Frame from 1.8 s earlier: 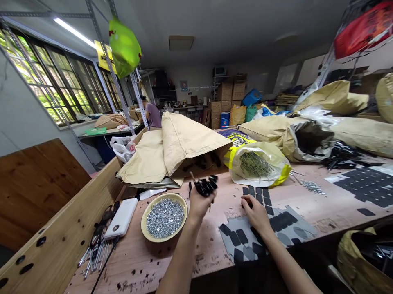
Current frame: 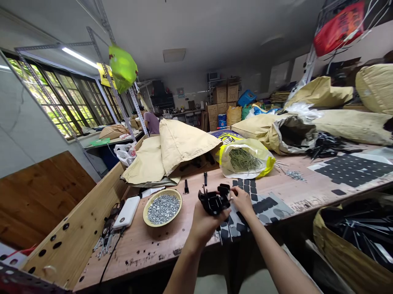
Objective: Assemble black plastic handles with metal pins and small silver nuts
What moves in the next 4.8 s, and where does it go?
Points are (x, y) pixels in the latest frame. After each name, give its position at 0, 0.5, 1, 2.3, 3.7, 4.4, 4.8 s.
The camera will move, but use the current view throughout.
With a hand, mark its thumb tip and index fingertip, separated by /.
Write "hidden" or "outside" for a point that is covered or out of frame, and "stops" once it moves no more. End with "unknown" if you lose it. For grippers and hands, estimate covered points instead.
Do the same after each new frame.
bunch of black plastic handles with metal pins: (214, 201) (205, 195) (205, 199) (205, 214) (207, 229) (208, 226) (184, 189)
left hand: (228, 206)/(220, 193) (224, 203)/(217, 194) (219, 204)/(207, 189) (219, 220)/(204, 188) (223, 234)/(206, 200) (222, 231)/(206, 200) (195, 194)/(181, 179)
right hand: (232, 192)/(229, 192) (232, 193)/(230, 192) (233, 193)/(230, 192) (234, 189)/(233, 187) (225, 235)/(221, 231) (223, 231)/(218, 229) (243, 221)/(243, 211)

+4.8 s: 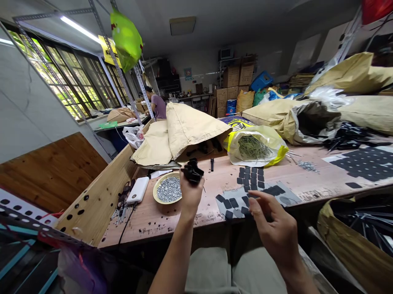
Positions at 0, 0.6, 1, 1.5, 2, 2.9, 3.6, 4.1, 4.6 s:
bunch of black plastic handles with metal pins: (192, 171) (221, 178) (216, 179) stops
black plastic handle with metal pin: hidden hidden hidden hidden (205, 187) (216, 199) (235, 204) hidden hidden
left hand: (202, 177)/(188, 162) (225, 187)/(220, 163) (177, 187)/(177, 186) (176, 185)/(177, 186) (194, 189)/(190, 185) (210, 197)/(202, 184) (216, 199)/(208, 182) (176, 184)/(173, 185) unknown
right hand: (252, 203)/(251, 195) (245, 202)/(243, 199) (217, 191)/(214, 190) (206, 182)/(204, 183) (208, 179)/(205, 179) (223, 204)/(216, 200) (236, 202)/(232, 201) (272, 193)/(268, 194) (267, 194)/(264, 195)

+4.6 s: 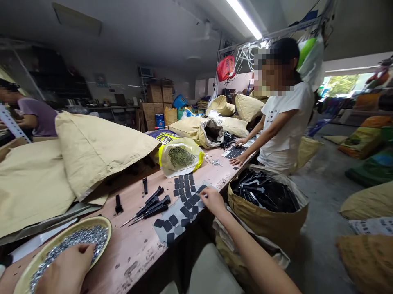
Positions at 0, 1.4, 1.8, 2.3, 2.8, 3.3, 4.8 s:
black plastic handle with metal pin: hidden (142, 225) (154, 244) (149, 246) (155, 243) (160, 243) (180, 231)
right hand: (201, 200)/(199, 203) (142, 226)/(142, 229) (146, 247)/(143, 248) (147, 247)/(144, 247) (153, 244)/(150, 245) (159, 242)/(156, 244) (173, 231)/(173, 228)

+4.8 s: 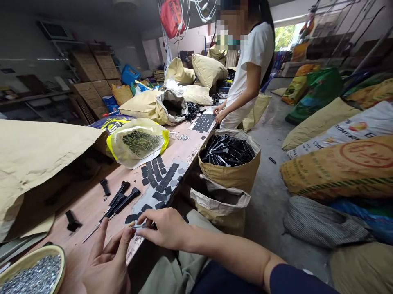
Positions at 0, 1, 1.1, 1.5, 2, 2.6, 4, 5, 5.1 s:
black plastic handle with metal pin: hidden hidden hidden hidden hidden (126, 220) (116, 257) (112, 255) (116, 258)
left hand: (131, 226)/(106, 220) outside outside outside (52, 288)/(41, 286) (56, 289)/(45, 280) (83, 273)/(64, 261) stops
right hand: (136, 231)/(138, 227) (172, 184)/(174, 186) (170, 185)/(173, 188) (169, 187)/(172, 190) (177, 191)/(180, 190) (129, 224)/(125, 227) (106, 262)/(104, 264) stops

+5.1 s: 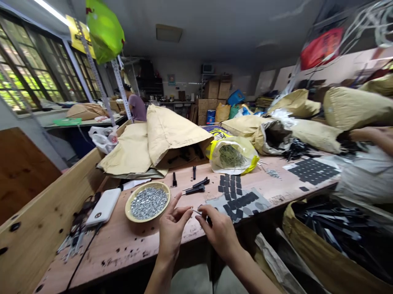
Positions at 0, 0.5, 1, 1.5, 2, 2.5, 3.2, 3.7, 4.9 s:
black plastic handle with metal pin: (206, 219) (221, 213) hidden hidden hidden hidden hidden hidden hidden
black plastic handle with metal pin: hidden hidden hidden hidden hidden (187, 195) (199, 207) (198, 210) hidden
left hand: (194, 209)/(181, 193) (192, 209)/(183, 192) (157, 204)/(156, 205) (156, 204)/(157, 208) (150, 192)/(151, 192) (167, 196)/(162, 192) (180, 198)/(173, 191) (182, 199)/(171, 189) (157, 202)/(157, 207)
right hand: (201, 215)/(198, 215) (218, 207)/(215, 207) (250, 202)/(249, 205) (245, 210)/(245, 211) (276, 226)/(276, 224) (185, 196)/(183, 198) (192, 205)/(191, 205) (192, 207)/(191, 208) (246, 205)/(247, 209)

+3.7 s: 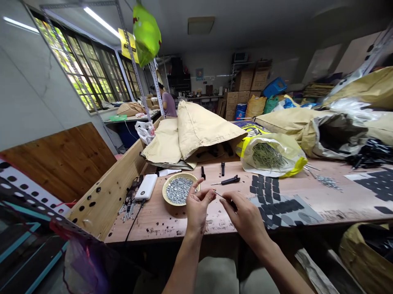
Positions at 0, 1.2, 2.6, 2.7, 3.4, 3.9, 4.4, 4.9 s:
black plastic handle with metal pin: (230, 180) (230, 180) (226, 189) (224, 193) (243, 212) (245, 210) (302, 207) (294, 212)
left hand: (216, 190)/(203, 179) (187, 190)/(188, 193) (200, 190)/(194, 183) (203, 190)/(197, 184) (225, 198)/(214, 186) (229, 202)/(217, 186) (210, 192)/(207, 188) (213, 193)/(210, 190)
right hand: (225, 200)/(222, 200) (285, 210)/(285, 214) (220, 187)/(219, 190) (221, 192)/(220, 193) (235, 207)/(231, 206) (244, 206)/(239, 206) (288, 207)/(287, 210) (284, 210)/(284, 213)

